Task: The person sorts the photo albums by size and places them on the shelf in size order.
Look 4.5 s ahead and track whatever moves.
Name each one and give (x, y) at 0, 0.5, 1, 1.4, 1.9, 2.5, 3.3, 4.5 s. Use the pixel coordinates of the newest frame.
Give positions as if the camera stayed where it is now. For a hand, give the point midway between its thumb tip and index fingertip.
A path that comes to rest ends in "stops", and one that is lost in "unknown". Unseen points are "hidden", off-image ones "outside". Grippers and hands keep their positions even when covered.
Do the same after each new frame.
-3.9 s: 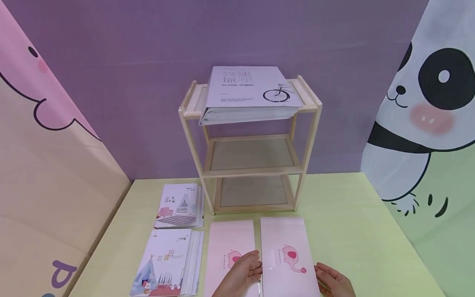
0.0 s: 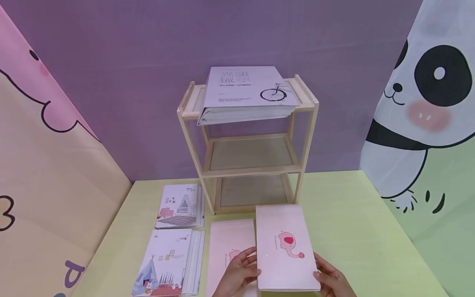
pink elephant photo album: (284, 246) (280, 238) (277, 230) (276, 226) (273, 214) (270, 191) (268, 175) (268, 158)
left hand: (253, 255) (249, 249) (244, 242) (242, 240) (239, 229) (236, 205) (235, 187) (238, 171)
right hand: (302, 257) (300, 253) (299, 245) (299, 241) (298, 230) (296, 206) (292, 187) (290, 171)

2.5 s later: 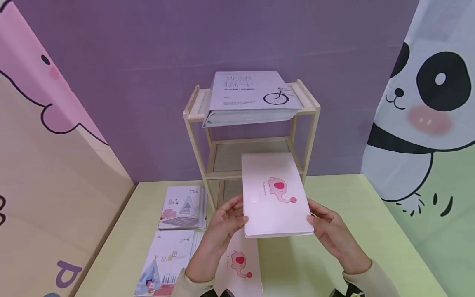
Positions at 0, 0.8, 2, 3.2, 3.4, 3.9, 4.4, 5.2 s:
pink elephant photo album: (272, 192) (271, 176) (271, 161) (270, 155) stops
left hand: (239, 206) (238, 188) (240, 172) (242, 165) (242, 164) (243, 161) (245, 159) (248, 160)
right hand: (297, 207) (294, 189) (292, 173) (290, 166) (290, 165) (289, 161) stops

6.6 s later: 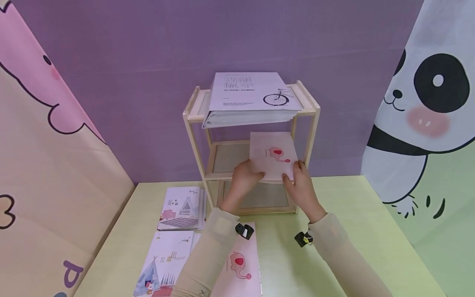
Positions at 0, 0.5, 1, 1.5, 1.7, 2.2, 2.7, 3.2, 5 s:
left hand: (252, 167) (254, 168) (254, 169) (253, 171) (251, 173) (235, 189) (207, 220) (198, 238) (203, 263)
right hand: (281, 168) (278, 171) (279, 176) (283, 182) (284, 185) (285, 204) (275, 231) (266, 247) (252, 264)

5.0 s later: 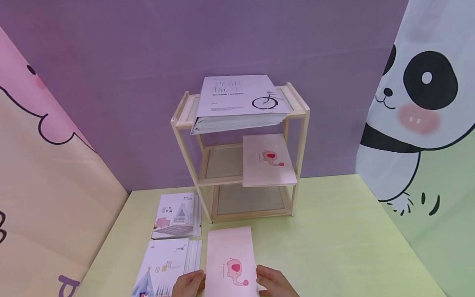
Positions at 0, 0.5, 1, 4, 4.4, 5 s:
left hand: (199, 270) (199, 271) (198, 270) (207, 276) stops
right hand: (248, 270) (251, 268) (251, 274) (254, 278) (253, 277) (253, 274)

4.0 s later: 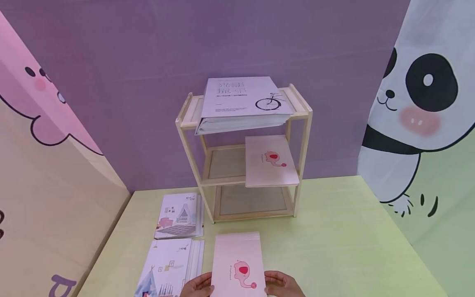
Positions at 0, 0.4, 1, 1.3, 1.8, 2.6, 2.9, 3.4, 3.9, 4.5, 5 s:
pink elephant photo album: (239, 271) (239, 271) (238, 267) (238, 265) (239, 263) (242, 256) (241, 253) (241, 249) (242, 247) (240, 244) (240, 238)
left hand: (209, 276) (209, 275) (207, 274) (208, 273) (207, 270) (208, 264) (207, 261) (207, 256) (206, 254) (204, 250) (203, 240)
right hand: (256, 278) (256, 277) (256, 274) (256, 270) (257, 268) (261, 260) (261, 258) (263, 253) (265, 253) (265, 250) (265, 242)

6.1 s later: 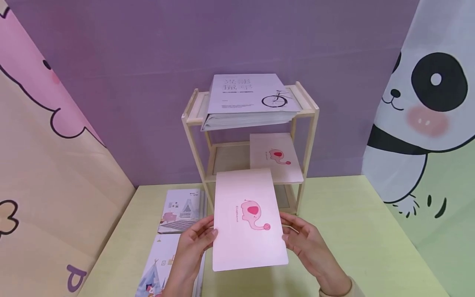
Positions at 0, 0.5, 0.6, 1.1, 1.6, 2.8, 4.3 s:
pink elephant photo album: (247, 217) (247, 209) (246, 207) (245, 201) (244, 195) (240, 181) (240, 167)
left hand: (210, 220) (210, 213) (211, 212) (210, 205) (210, 199) (208, 186) (209, 174)
right hand: (272, 222) (271, 215) (271, 213) (268, 205) (266, 199) (259, 185) (258, 171)

